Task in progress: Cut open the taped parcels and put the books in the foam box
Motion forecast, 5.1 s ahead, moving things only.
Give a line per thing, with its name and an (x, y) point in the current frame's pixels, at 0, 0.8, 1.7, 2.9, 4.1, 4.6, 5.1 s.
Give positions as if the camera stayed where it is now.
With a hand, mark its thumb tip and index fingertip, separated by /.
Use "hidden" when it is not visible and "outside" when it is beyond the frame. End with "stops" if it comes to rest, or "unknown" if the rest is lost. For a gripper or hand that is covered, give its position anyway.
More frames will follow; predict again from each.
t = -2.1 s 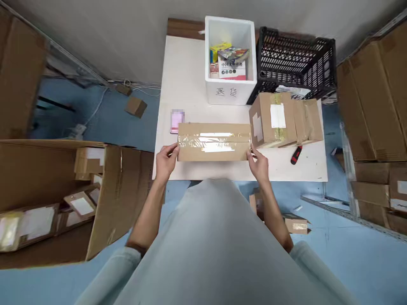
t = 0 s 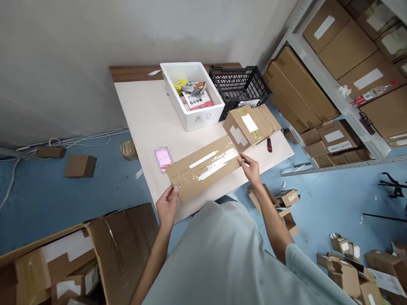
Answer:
long taped cardboard parcel: (203, 168) (210, 165) (210, 161) (210, 161) (215, 164) stops
red and black utility knife: (269, 145) (269, 145) (269, 145) (274, 153) (199, 171) (194, 173) (216, 162)
left hand: (176, 186)/(173, 184) (245, 139)/(232, 136) (258, 132)/(245, 131) (250, 149)/(242, 144) (194, 180)/(192, 171) stops
right hand: (238, 158)/(237, 154) (272, 123)/(270, 121) (280, 123)/(273, 130) (273, 151)/(276, 151) (204, 171)/(198, 170) (204, 169)/(197, 171) (222, 160)/(221, 162)

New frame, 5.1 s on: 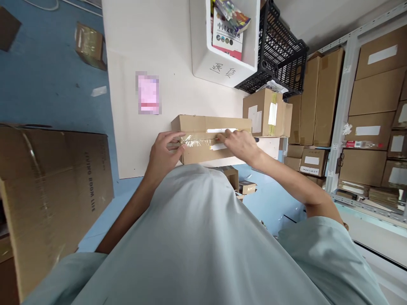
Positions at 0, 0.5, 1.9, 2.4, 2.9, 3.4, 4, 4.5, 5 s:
long taped cardboard parcel: (212, 139) (210, 138) (203, 133) (227, 126) (234, 130) (241, 133) (242, 134) (243, 133) (238, 132)
red and black utility knife: (219, 138) (255, 135) (233, 146) (268, 141) (271, 140) (250, 152) (231, 147) (233, 159) (274, 145)
left hand: (185, 145)/(185, 134) (188, 141)/(180, 132) (168, 132)/(167, 135) (187, 134)/(185, 134) (208, 135)/(204, 127) (226, 128)/(227, 111) (225, 130)/(229, 117) (225, 128)/(229, 117) (235, 133)/(223, 113)
right hand: (228, 139)/(222, 140) (257, 136)/(252, 134) (231, 138)/(231, 143) (270, 140)/(263, 140) (275, 139)/(269, 134) (249, 152)/(244, 144) (231, 148)/(227, 141) (236, 165)/(232, 159) (281, 136)/(275, 134)

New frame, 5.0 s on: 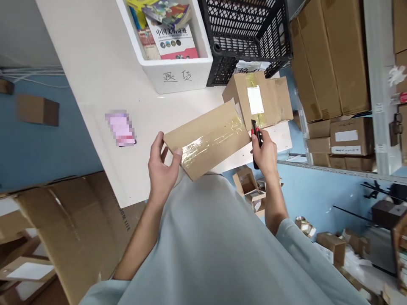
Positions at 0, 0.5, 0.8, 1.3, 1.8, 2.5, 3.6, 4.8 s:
long taped cardboard parcel: (207, 140) (209, 139) (209, 137) (205, 139) (204, 141) (203, 142) (207, 143) (167, 157)
red and black utility knife: (256, 141) (244, 143) (248, 141) (240, 138) (243, 146) (241, 136) hidden (223, 149)
left hand: (183, 150)/(164, 131) (203, 139)/(192, 118) (234, 139)/(233, 134) (233, 139)/(233, 135) (237, 139)/(235, 134) (238, 139)/(235, 135) (238, 139)/(236, 135) (140, 180)/(124, 159)
right hand: (255, 131)/(253, 128) (244, 144)/(239, 142) (249, 144)/(243, 138) (245, 146)/(239, 136) (245, 158)/(241, 145) (239, 143)/(243, 130) unknown

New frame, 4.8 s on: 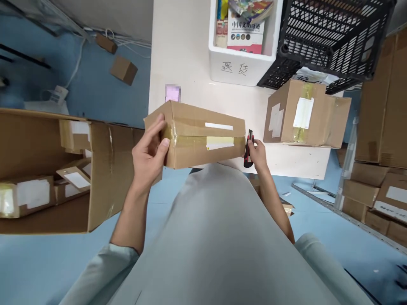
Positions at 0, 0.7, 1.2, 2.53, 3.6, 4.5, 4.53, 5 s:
long taped cardboard parcel: (198, 135) (205, 136) (198, 136) (217, 136) (208, 137) (221, 128) (224, 127) (235, 133)
red and black utility knife: (249, 149) (231, 140) (193, 138) (230, 137) hidden (273, 141) (276, 140) (270, 133)
left hand: (172, 143)/(168, 121) (178, 140)/(183, 130) (179, 140)/(183, 131) (185, 139)/(185, 129) (177, 134)/(171, 128) (176, 134)/(178, 127) (182, 134)/(183, 127) (201, 137)/(204, 131)
right hand: (247, 137)/(247, 140) (226, 141)/(233, 135) (197, 141)/(198, 136) (235, 140)/(232, 138) unknown

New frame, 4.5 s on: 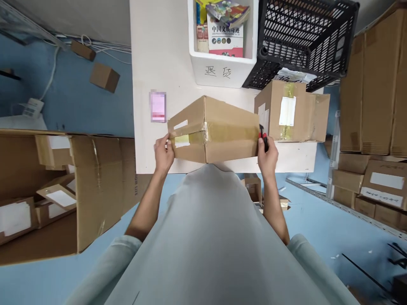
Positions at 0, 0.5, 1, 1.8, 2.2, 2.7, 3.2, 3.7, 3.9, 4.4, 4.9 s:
long taped cardboard parcel: (212, 130) (223, 136) (210, 138) (209, 141) (211, 141) (217, 137) (228, 131) (228, 134) (226, 137) (222, 134) (221, 135)
red and black utility knife: (264, 139) (257, 133) (221, 153) (190, 162) (192, 172) (185, 167) (274, 150) (266, 147) (264, 140) (260, 137) (261, 137)
left hand: (170, 140)/(171, 134) (191, 141)/(194, 135) (189, 130)/(192, 121) (187, 133)/(192, 123) (187, 132)/(190, 123) (189, 131)/(187, 121) (229, 140)/(228, 124) (253, 138)/(254, 127) (254, 139)/(255, 129) (254, 139)/(256, 129) (256, 141)/(258, 131)
right hand: (261, 138)/(258, 137) (258, 136)/(258, 130) (215, 153)/(221, 144) (188, 170)/(195, 157) (190, 181)/(195, 164) (194, 174)/(190, 159) (274, 149)/(268, 146) (267, 149)/(258, 146) (267, 143)/(258, 138) (265, 145)/(260, 138) (263, 149)/(259, 142)

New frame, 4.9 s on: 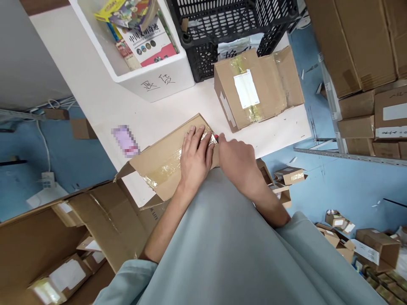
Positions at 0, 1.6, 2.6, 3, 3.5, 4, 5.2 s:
long taped cardboard parcel: (170, 158) (177, 141) (198, 137) (196, 138) (189, 128) (194, 115) (144, 176)
red and black utility knife: (217, 138) (234, 107) (232, 104) (233, 107) (233, 104) (246, 93) (140, 223)
green and red booklet in translucent wrap: hidden (136, 171) (174, 157) (156, 162) (144, 161) (126, 162) outside
left hand: (213, 145)/(213, 132) (120, 198)/(122, 189) (156, 159)/(159, 167) (139, 159)/(143, 160) (124, 159)/(130, 153) (133, 146)/(140, 140) unknown
right hand: (222, 152)/(220, 143) (218, 112)/(223, 99) (218, 121)/(229, 105) (217, 127)/(230, 111) (216, 111)/(228, 99) (232, 95)/(237, 80) (104, 183)/(77, 131)

